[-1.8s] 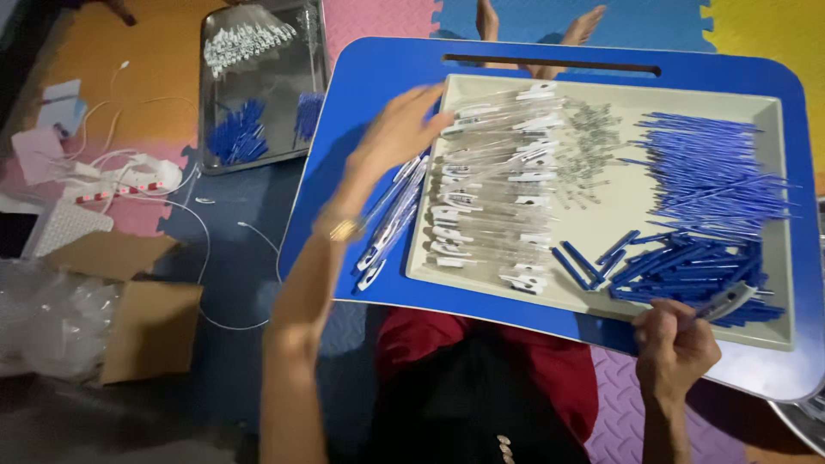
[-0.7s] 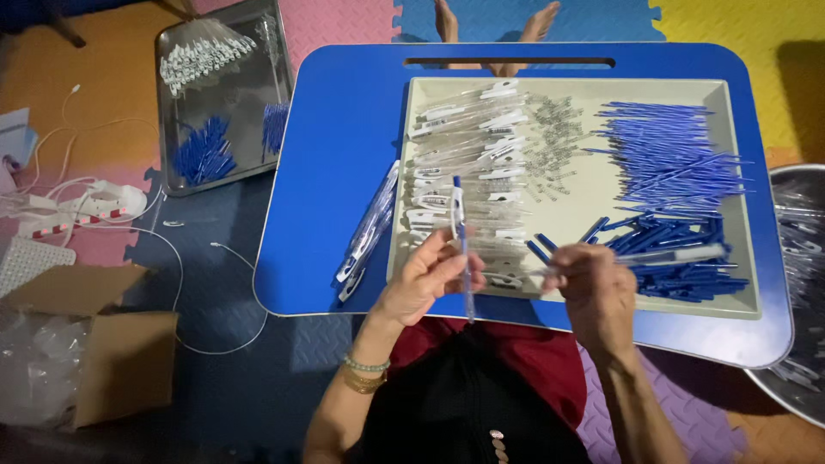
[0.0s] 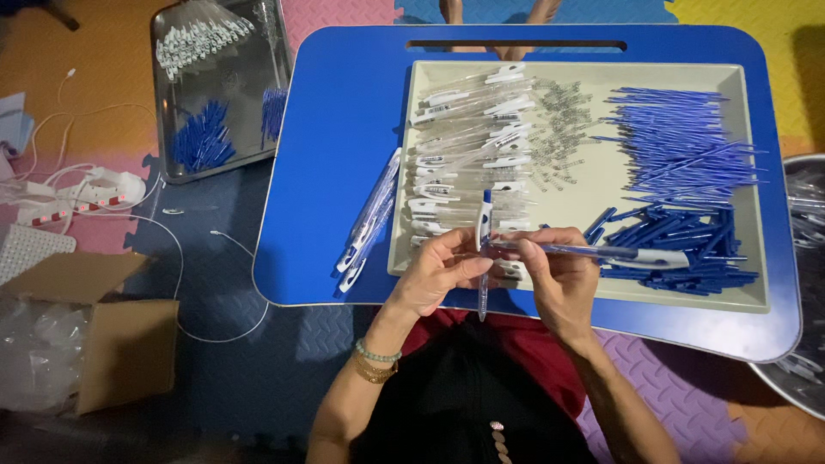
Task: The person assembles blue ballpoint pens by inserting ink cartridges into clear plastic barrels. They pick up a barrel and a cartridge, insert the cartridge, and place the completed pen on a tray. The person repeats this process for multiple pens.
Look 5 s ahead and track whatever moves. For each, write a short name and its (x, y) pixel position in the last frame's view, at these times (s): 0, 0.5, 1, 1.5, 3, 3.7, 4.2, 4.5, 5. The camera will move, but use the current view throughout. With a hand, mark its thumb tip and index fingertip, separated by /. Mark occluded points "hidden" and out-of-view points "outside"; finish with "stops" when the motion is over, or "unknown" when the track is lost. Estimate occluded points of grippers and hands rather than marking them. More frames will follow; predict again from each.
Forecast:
clear pen with white clip and blue button: (593, 253) (593, 256) (548, 335) (573, 216) (811, 149) (721, 199) (633, 216) (796, 142) outside
clear pen barrel with white clip: (483, 256) (486, 258) (487, 264) (493, 296) (523, 323) (521, 321) (532, 320) (529, 308) (526, 264)
dark blue pen plunger: hidden hidden hidden (526, 241) (634, 222) hidden hidden hidden hidden
thin blue ink cartridge: hidden hidden hidden hidden (583, 261) (582, 261) (599, 265) (710, 189) (737, 165)
left hand: (494, 263)/(497, 233) (500, 266)/(502, 237) (501, 271)/(501, 244) (503, 304)/(522, 260) (538, 333)/(571, 272) (538, 329)/(565, 271) (547, 330)/(577, 272) (544, 316)/(567, 260) (528, 272)/(539, 258)
right hand: (518, 242)/(524, 239) (518, 246)/(527, 243) (500, 276)/(497, 275) (532, 240)/(520, 236) (748, 159)/(736, 164) (677, 218)/(672, 232) (620, 245)/(616, 259) (753, 154)/(732, 183) (780, 158)/(766, 186)

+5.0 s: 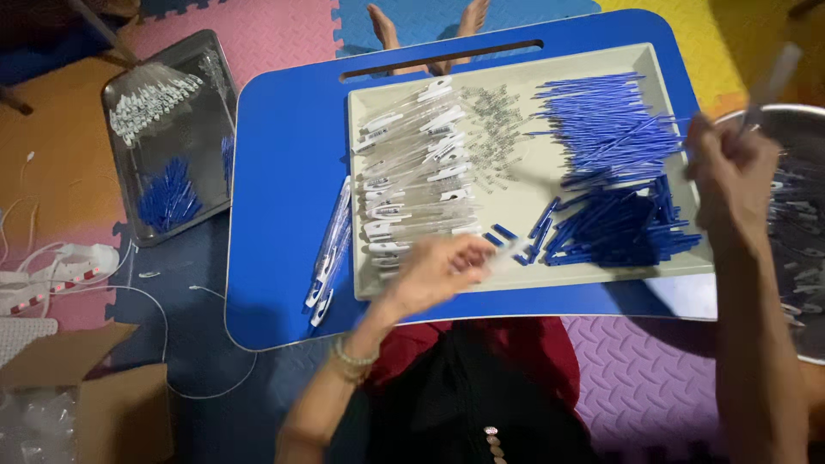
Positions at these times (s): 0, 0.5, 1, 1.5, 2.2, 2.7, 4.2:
clear pen with white clip and blue button: (758, 110) (577, 174) (610, 156) (519, 143) (465, 158) (570, 194) (526, 275)
clear pen barrel with white clip: (483, 267) (481, 136) (402, 130) (368, 192) hidden hidden hidden
left hand: (487, 273)/(495, 259) (508, 161)/(506, 172) (419, 135)/(432, 124) (408, 187)/(373, 174) (403, 201)/(387, 174) (333, 237)/(325, 225) (423, 260)/(416, 231)
right hand: (692, 124)/(687, 152) (537, 165)/(509, 176) (543, 173)/(536, 170) (511, 170)/(511, 163) (470, 177)/(467, 168) (530, 201)/(512, 208) (499, 289)/(481, 281)

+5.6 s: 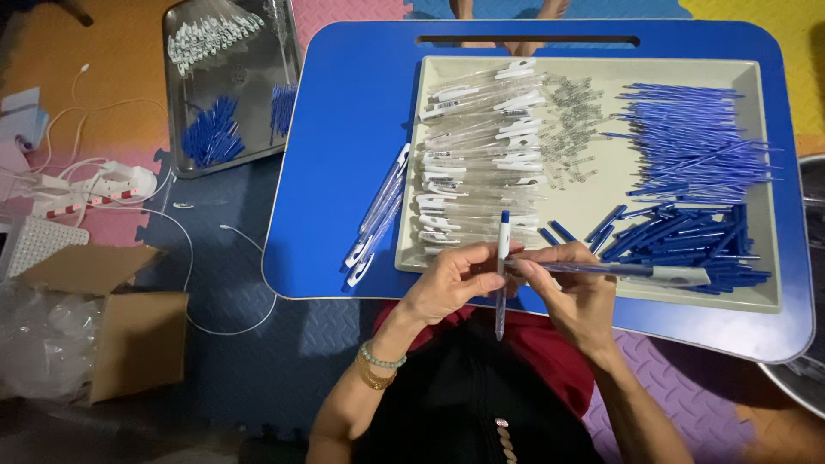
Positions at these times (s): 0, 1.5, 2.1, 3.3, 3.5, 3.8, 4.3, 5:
clear pen with white clip and blue button: (612, 269) (660, 270) (612, 278) (569, 352) (599, 315) (611, 303) (581, 282) (579, 193)
clear pen barrel with white clip: (501, 276) (497, 286) (494, 282) (503, 284) (501, 285) (503, 280) (503, 285) (509, 309)
left hand: (513, 281)/(521, 245) (503, 287)/(519, 254) (500, 282)/(517, 255) (516, 279)/(520, 243) (516, 285)/(523, 248) (516, 282)/(517, 239) (514, 286)/(517, 239) (520, 313)/(537, 247)
right hand: (518, 265)/(531, 256) (563, 249)/(549, 268) (525, 272)/(533, 260) (509, 287)/(512, 281) (510, 271)/(519, 271) (523, 270)/(527, 265) (538, 266)/(534, 273) (556, 231)/(541, 237)

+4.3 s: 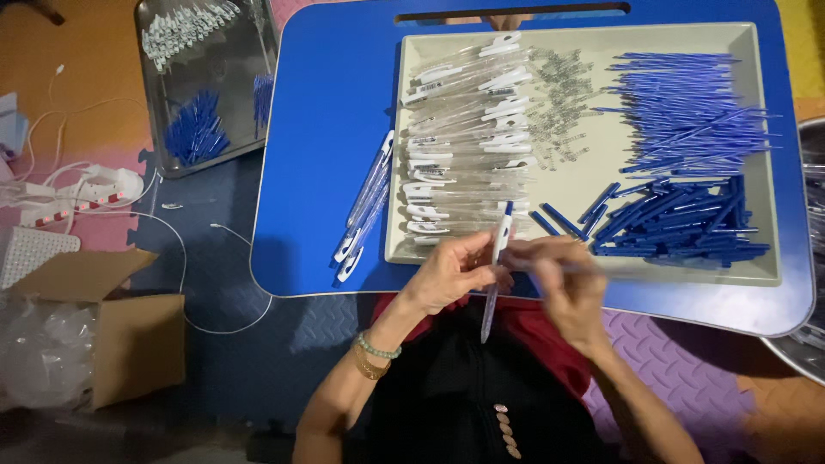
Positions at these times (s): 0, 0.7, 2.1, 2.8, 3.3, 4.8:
clear pen with white clip and blue button: (576, 267) (571, 175) (767, 129) outside (738, 253) (696, 249)
clear pen barrel with white clip: (496, 273) (504, 298) (511, 305) (504, 155) (525, 100) (405, 118)
dark blue pen plunger: hidden (533, 235) (625, 213) hidden hidden hidden
left hand: (508, 274)/(509, 226) (515, 302)/(530, 232) (528, 303)/(560, 252) (513, 162)/(548, 142) (527, 131)/(535, 127) (407, 112)/(382, 113)
right hand: (531, 253)/(528, 260) (549, 216)/(533, 223) (699, 160)/(690, 179) (785, 164)/(775, 147) (678, 251)/(668, 255) (655, 253)/(645, 252)

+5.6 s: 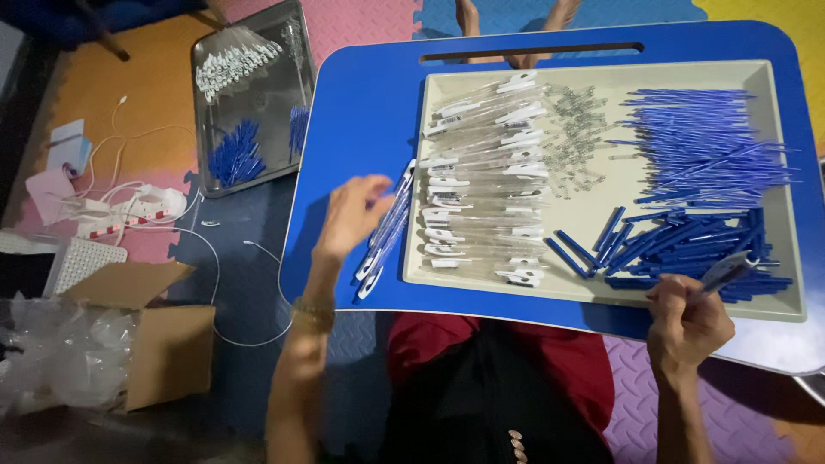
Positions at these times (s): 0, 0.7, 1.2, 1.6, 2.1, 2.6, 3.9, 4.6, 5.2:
clear pen with white clip and blue button: (715, 281) (731, 276) (738, 299) (657, 270) (615, 266) (617, 266) (570, 219) (614, 181) (612, 201)
clear pen barrel with white clip: (393, 206) (363, 191) (430, 243) (481, 263) (497, 269) (501, 271) (508, 303) (506, 316) (500, 330)
left hand: (393, 197)/(393, 180) (366, 207)/(364, 184) (435, 245)/(445, 230) (484, 274)/(496, 239) (507, 285)/(510, 244) (518, 290)/(517, 245) (514, 317)/(534, 258) (510, 332)/(538, 259) (501, 341)/(531, 277)
right hand: (675, 281)/(665, 282) (684, 285)/(670, 280) (706, 293)/(668, 293) (590, 261)/(575, 268) (531, 258)/(541, 253) (519, 259)/(529, 256) (543, 244)/(531, 242) (589, 206)/(574, 212) (588, 225)/(576, 229)

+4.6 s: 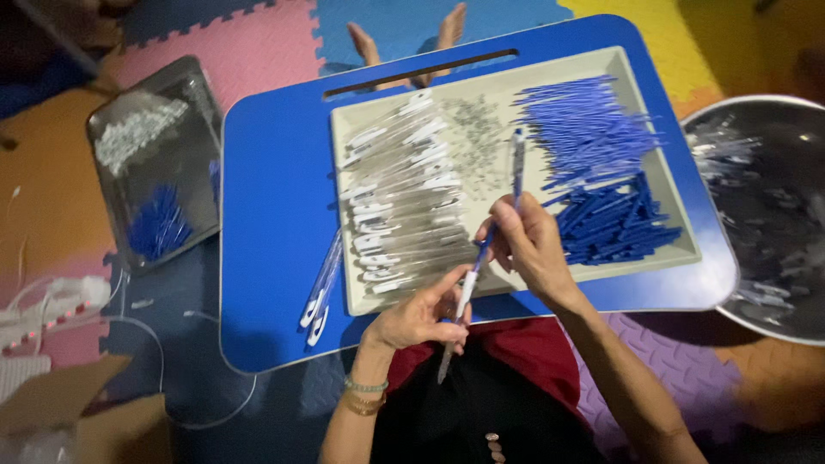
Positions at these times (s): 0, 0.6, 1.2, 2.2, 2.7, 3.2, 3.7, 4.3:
clear pen with white clip and blue button: (518, 178) (520, 197) (613, 163) (512, 234) (522, 207) (669, 120) (685, 115) (492, 269)
clear pen barrel with white clip: (456, 325) (454, 339) stops
dark blue pen plunger: (483, 251) (489, 259) (562, 225) hidden hidden hidden hidden hidden
thin blue ink cartridge: hidden hidden (464, 274) (471, 270) (485, 268) (584, 174) (625, 153) hidden
left hand: (465, 338)/(473, 262) (459, 349)/(472, 281) (451, 344)/(457, 280) (458, 351)/(462, 282) (459, 350)/(473, 281) (462, 352)/(482, 293) (462, 352)/(480, 293) (460, 345)/(471, 287)
right hand: (502, 205)/(493, 212) (505, 223)/(496, 229) (596, 189)/(585, 191) (502, 251)/(500, 266) (498, 224)/(488, 248) (620, 134)/(604, 153) (654, 125)/(648, 130) (479, 284)/(465, 280)

